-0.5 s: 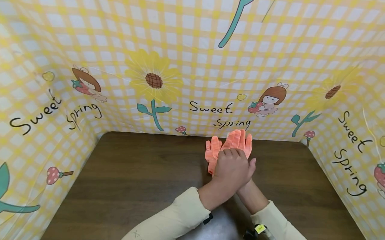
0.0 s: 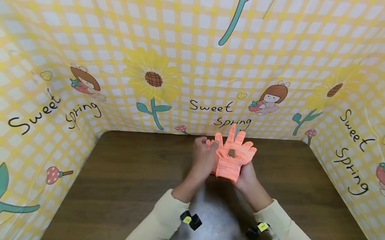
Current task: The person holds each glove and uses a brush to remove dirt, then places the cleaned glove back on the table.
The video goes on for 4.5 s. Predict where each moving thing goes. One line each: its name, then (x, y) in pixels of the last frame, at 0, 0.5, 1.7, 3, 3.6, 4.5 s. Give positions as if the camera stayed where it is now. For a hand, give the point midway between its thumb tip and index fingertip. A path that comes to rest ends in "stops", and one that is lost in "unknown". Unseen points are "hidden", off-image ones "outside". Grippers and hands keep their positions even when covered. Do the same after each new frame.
orange knit glove: (234, 151) (231, 158) (224, 151) (226, 152) (227, 153) (226, 149)
light blue brush: hidden hidden (226, 150) (238, 150) (243, 148) (242, 151)

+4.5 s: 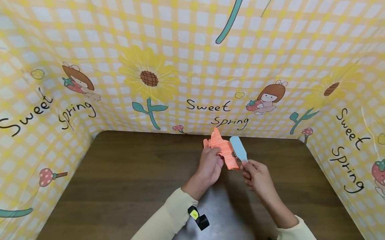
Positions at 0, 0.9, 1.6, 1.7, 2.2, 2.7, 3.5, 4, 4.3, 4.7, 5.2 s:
light blue brush: (239, 151) (240, 146) (240, 143) (243, 143) (227, 144) (233, 141) (228, 142) (233, 141) (239, 140) (227, 143) (230, 141)
right hand: (234, 165) (235, 162) (234, 158) (236, 156) (224, 159) (231, 157) (225, 158) (231, 156) (236, 154) (228, 158) (229, 158)

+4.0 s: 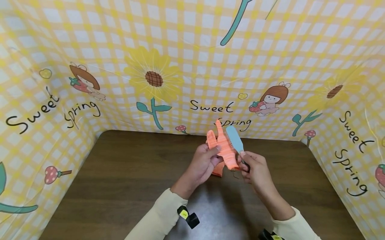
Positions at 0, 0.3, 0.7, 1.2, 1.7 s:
light blue brush: (236, 141) (242, 140) (231, 144) (234, 142) (245, 142)
left hand: (216, 142) (214, 141) (217, 142) (215, 142) (208, 143)

